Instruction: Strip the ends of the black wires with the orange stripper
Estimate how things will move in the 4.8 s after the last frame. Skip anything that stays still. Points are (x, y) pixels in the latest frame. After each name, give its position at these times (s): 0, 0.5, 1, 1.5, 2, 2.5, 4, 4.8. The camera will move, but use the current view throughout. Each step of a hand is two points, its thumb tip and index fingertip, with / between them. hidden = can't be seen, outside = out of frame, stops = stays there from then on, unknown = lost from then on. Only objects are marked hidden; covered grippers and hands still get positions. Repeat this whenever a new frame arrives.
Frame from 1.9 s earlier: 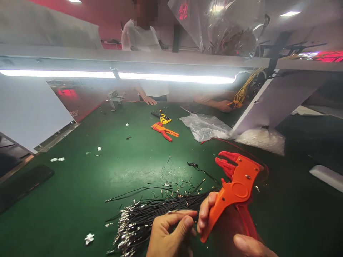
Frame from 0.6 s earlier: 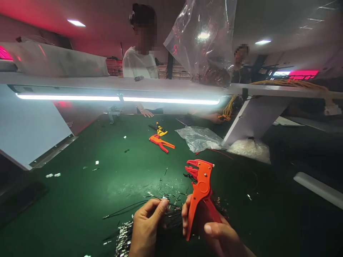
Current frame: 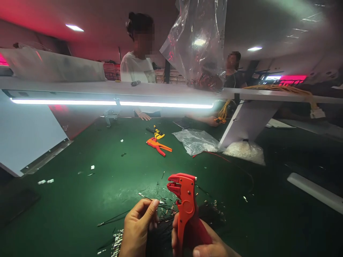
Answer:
orange wire stripper: (186, 207) (182, 210) (182, 214) (182, 219) (180, 222) (179, 223) (186, 227) (186, 221)
black wire with metal terminal: (155, 202) (152, 199) (135, 191) (142, 199) (145, 203) (144, 205) (145, 206) (148, 209)
left hand: (161, 199)/(157, 213) (156, 196)/(152, 208) (136, 190)/(136, 197) (142, 194)/(145, 204) (147, 196)/(148, 209) (147, 197)/(144, 216) (150, 200)/(143, 223) (150, 201)/(143, 223)
right hand: outside/(175, 226) outside/(172, 232) unknown

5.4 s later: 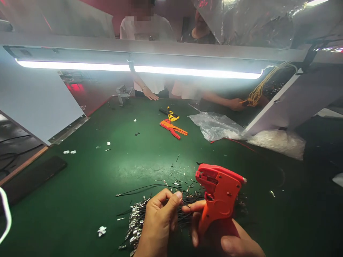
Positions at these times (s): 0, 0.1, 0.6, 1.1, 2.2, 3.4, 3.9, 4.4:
orange wire stripper: (221, 201) (220, 205) (220, 216) (217, 199) (219, 196) (207, 203) (205, 204) (206, 208)
black wire with metal terminal: (179, 198) (180, 200) (175, 192) (178, 187) (181, 195) (197, 228) (199, 231) (199, 231)
left hand: (182, 189)/(175, 210) (184, 190)/(175, 211) (182, 187)/(172, 207) (181, 185)/(182, 192) (183, 196)/(184, 198) (188, 218)/(193, 212) (192, 222)/(195, 217) (191, 222)/(194, 217)
right hand: (227, 245)/(190, 209) (228, 252)/(188, 214) outside/(192, 240) (222, 236)/(192, 199) (224, 234)/(194, 192) (216, 247)/(190, 231) (211, 232)/(193, 229) (213, 239)/(198, 248)

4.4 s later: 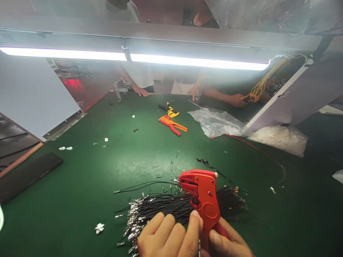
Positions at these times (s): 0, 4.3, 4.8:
orange wire stripper: (207, 206) hidden (225, 198)
black wire with metal terminal: (199, 230) (187, 205) (186, 204)
left hand: (192, 221)/(194, 215) (186, 200)/(191, 210) (187, 197)/(190, 211)

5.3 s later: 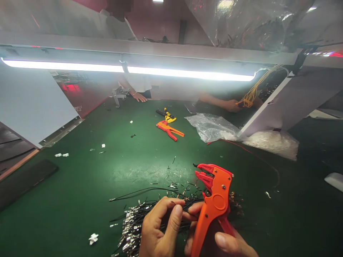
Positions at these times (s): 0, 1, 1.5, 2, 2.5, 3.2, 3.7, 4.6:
orange wire stripper: (217, 201) (214, 200) (206, 196) (202, 196) (203, 198) (206, 197) (211, 203) (204, 211)
black wire with metal terminal: (182, 207) (181, 206) (183, 209) (183, 210) (184, 209) (185, 211) (169, 209) (162, 206)
left hand: (180, 205)/(185, 208) (182, 202)/(183, 217) (183, 208)/(184, 223) (183, 208)/(186, 216) (186, 208)/(187, 215) (192, 207)/(186, 215) (165, 209)/(173, 206) (164, 202)/(165, 212)
right hand: (220, 238)/(194, 213) (217, 235)/(190, 211) (216, 223)/(193, 209) (213, 223)/(189, 213) (215, 233)/(194, 217) (214, 235)/(198, 223) outside/(189, 207) (194, 239)/(175, 232)

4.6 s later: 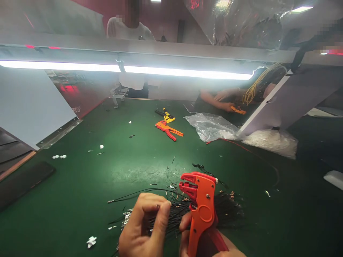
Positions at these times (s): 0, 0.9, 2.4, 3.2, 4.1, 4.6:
orange wire stripper: (204, 211) (209, 198) (211, 205) (207, 206) (207, 205) (207, 214)
black wire with metal terminal: (160, 208) (167, 197) (180, 200) (178, 201) (169, 195) (162, 190)
left hand: (163, 203)/(163, 214) (173, 196)/(169, 204) (183, 199)/(182, 209) (181, 198)/(181, 206) (168, 188)/(167, 203) (160, 186)/(163, 189)
right hand: (194, 240)/(175, 234) (217, 240)/(183, 197) (220, 251)/(183, 209) (220, 253)/(183, 208) (220, 255)/(184, 206) outside/(181, 235)

